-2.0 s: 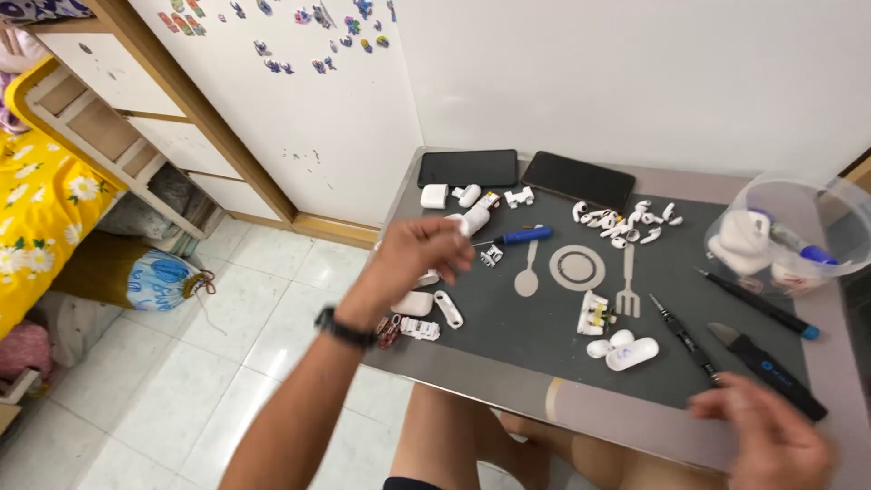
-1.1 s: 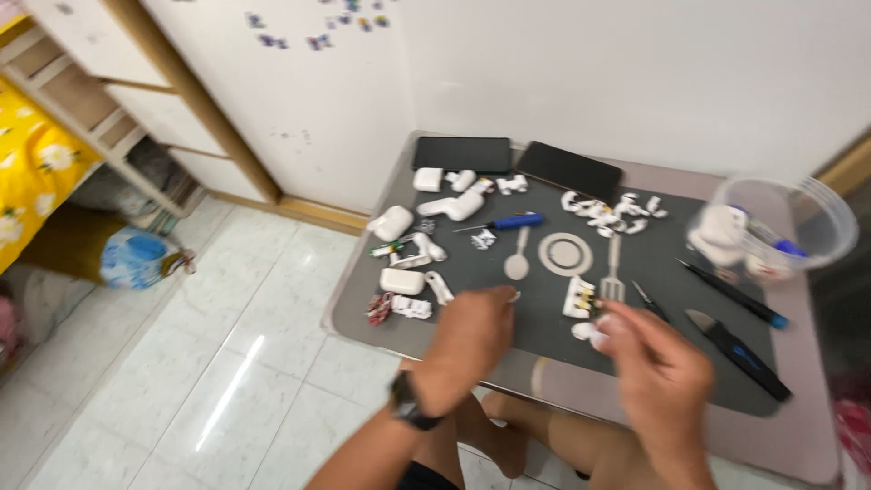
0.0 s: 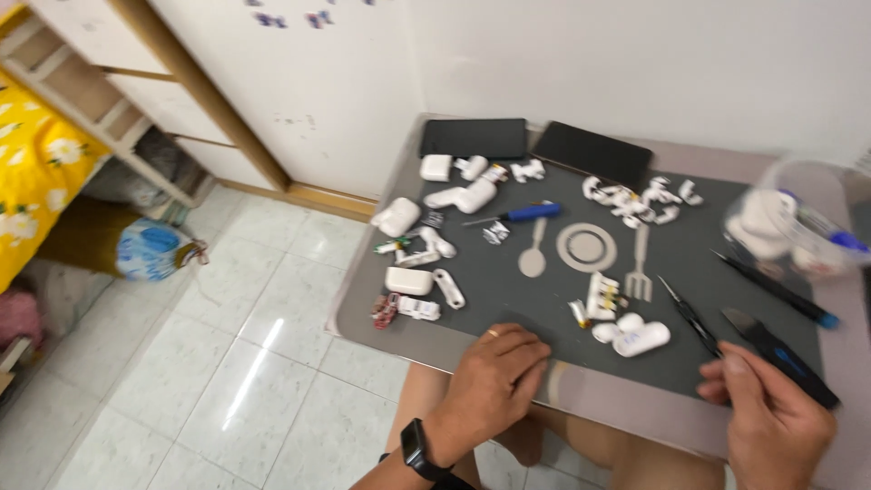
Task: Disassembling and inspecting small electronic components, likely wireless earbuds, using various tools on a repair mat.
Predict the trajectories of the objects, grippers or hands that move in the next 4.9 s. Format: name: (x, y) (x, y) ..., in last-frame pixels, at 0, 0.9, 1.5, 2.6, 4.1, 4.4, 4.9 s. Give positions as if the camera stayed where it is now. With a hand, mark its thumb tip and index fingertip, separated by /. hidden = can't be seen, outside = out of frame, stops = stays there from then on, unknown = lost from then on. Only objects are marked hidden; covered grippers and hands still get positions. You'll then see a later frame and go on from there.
square metal hinge piece: (497, 233) (497, 233) (497, 233) (497, 233) (580, 357) (583, 365) (595, 370)
white oval lid with blue marking: (641, 339) (641, 339) (660, 348) (652, 337) stops
left hand: (543, 358)/(550, 348) (548, 359)/(551, 347) (550, 358)/(552, 347) (615, 369)/(619, 329) (578, 368)/(578, 368) (574, 376)/(577, 372) (572, 370)/(616, 356)
right hand: (733, 351)/(724, 345) (660, 372)/(673, 335) (659, 360)/(652, 339) (667, 352)/(672, 299) (591, 378)/(587, 356) (595, 383)/(588, 366) (581, 391)/(573, 395)

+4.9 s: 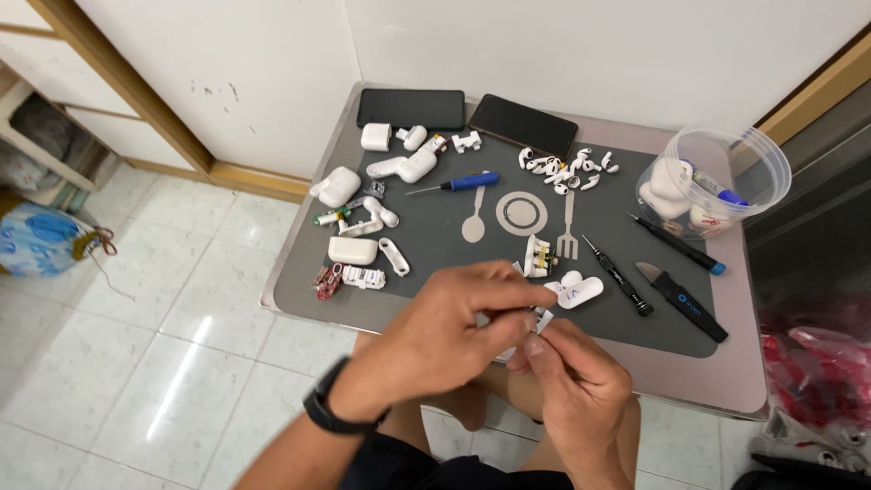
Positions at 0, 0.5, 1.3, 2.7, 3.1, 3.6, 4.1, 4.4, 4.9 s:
square metal hinge piece: (539, 320) (538, 330) (527, 302) (527, 302) (527, 302) (527, 302) hidden hidden hidden
narrow metal strip: hidden hidden hidden hidden hidden (423, 220) (489, 299) (502, 307) (512, 310)
white double-domed lid liner: (381, 212) (381, 212) (381, 212) (381, 212) (373, 186) (389, 206) (407, 228) stops
left hand: (521, 316)/(559, 300) (542, 317)/(574, 325) (506, 285)/(523, 275) (353, 204)/(350, 209) (357, 189)/(355, 196) (418, 217)/(433, 225) (475, 295)/(509, 297) (487, 300)/(526, 297) (497, 306)/(532, 302)
right hand: (528, 339)/(520, 344) (514, 340)/(508, 355) (656, 309)/(653, 305) (698, 315)/(684, 351) (701, 306)/(673, 337) (668, 307)/(643, 335) (533, 303)/(516, 279) (529, 306)/(518, 287) (536, 306)/(525, 289)

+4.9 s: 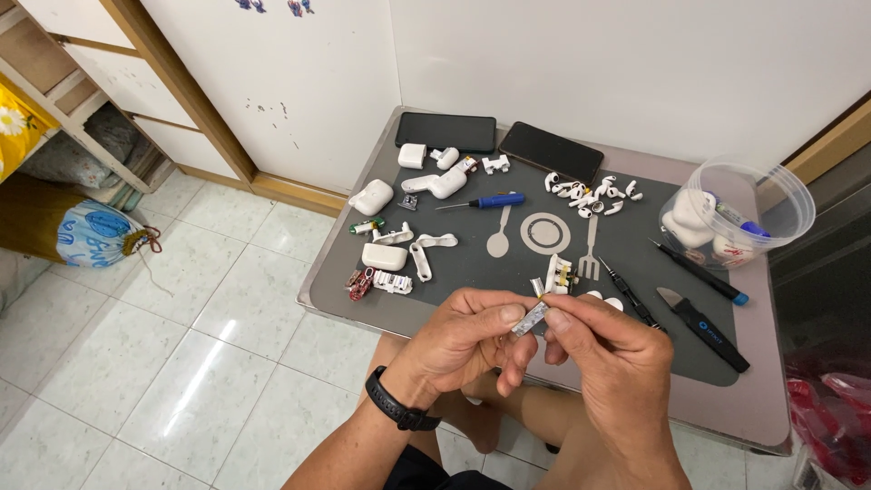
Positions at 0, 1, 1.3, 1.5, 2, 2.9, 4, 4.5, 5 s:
narrow metal strip: (529, 318) (543, 314) (529, 309) (529, 310) (533, 313) (528, 326) (512, 345) hidden hidden
left hand: (515, 313)/(548, 312) (527, 316)/(548, 308) (512, 312)/(532, 288) (508, 318)/(532, 293) (513, 327)/(533, 299) (510, 322)/(548, 296) (509, 336)/(534, 313) (448, 315)/(456, 297) (465, 280)/(467, 261)
right hand: (553, 316)/(543, 299) (557, 313)/(549, 299) (547, 326)/(545, 307) (551, 326)/(550, 308) (557, 328)/(554, 304) (538, 351)/(543, 336) (511, 366)/(511, 361) (536, 422)/(525, 413) unknown

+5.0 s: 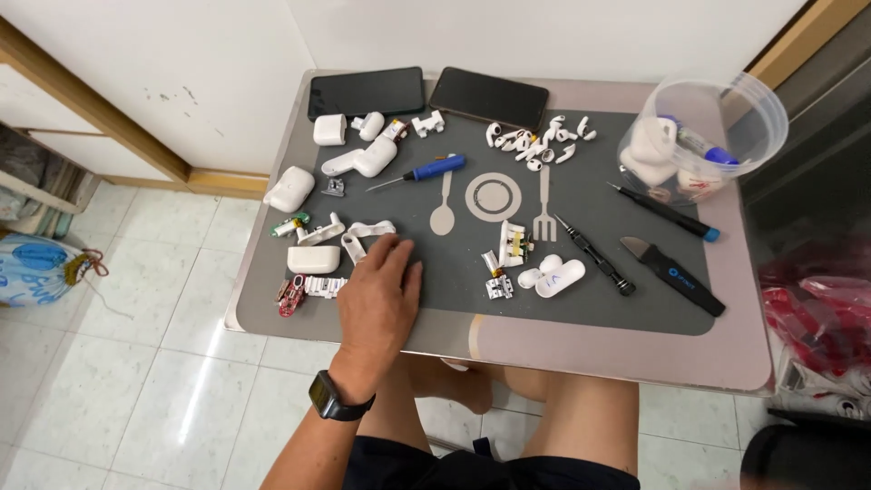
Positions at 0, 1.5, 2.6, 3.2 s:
white oval lid with blue marking: (559, 279) (558, 283) (609, 294) (600, 284)
white case insert with circuit board: (513, 244) (509, 253) (473, 238) (454, 232)
left hand: (410, 265)/(408, 244) (488, 252)/(492, 252) (475, 268)/(462, 234) (434, 246)/(448, 253)

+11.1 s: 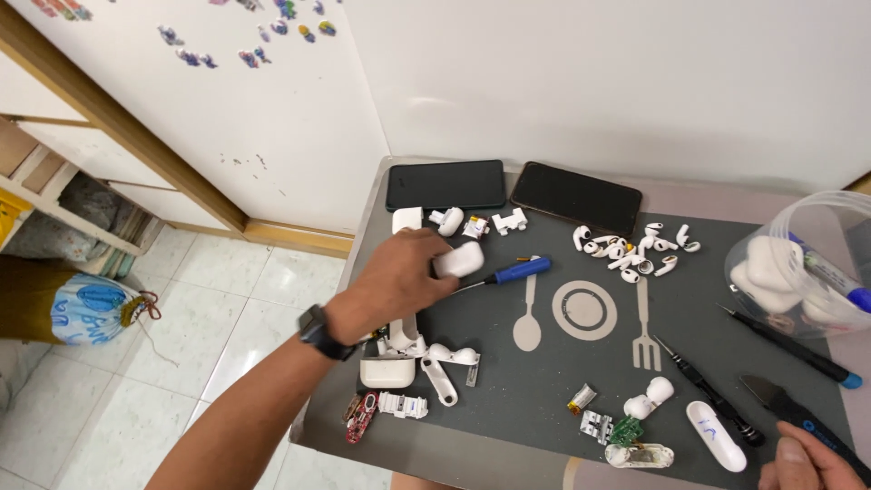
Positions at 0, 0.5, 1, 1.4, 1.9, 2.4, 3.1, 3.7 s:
white earbud case shell: (459, 260) (436, 252) (446, 291) (446, 291) (446, 291) (446, 291) (446, 291) hidden
blue-handled screwdriver: (506, 275) (506, 275) (506, 275) (506, 275) (506, 275) (506, 275) (506, 275) (511, 255)
small white component with yellow tape: (475, 227) (475, 227) (492, 236) (508, 245) (454, 210) (490, 225) stops
left hand: (449, 278)/(448, 263) (423, 274)/(427, 248) (473, 226)/(498, 218) (492, 246)/(525, 230) (457, 218)/(475, 184) (466, 174)/(473, 171) (442, 253)/(438, 226) (483, 268)/(507, 240)

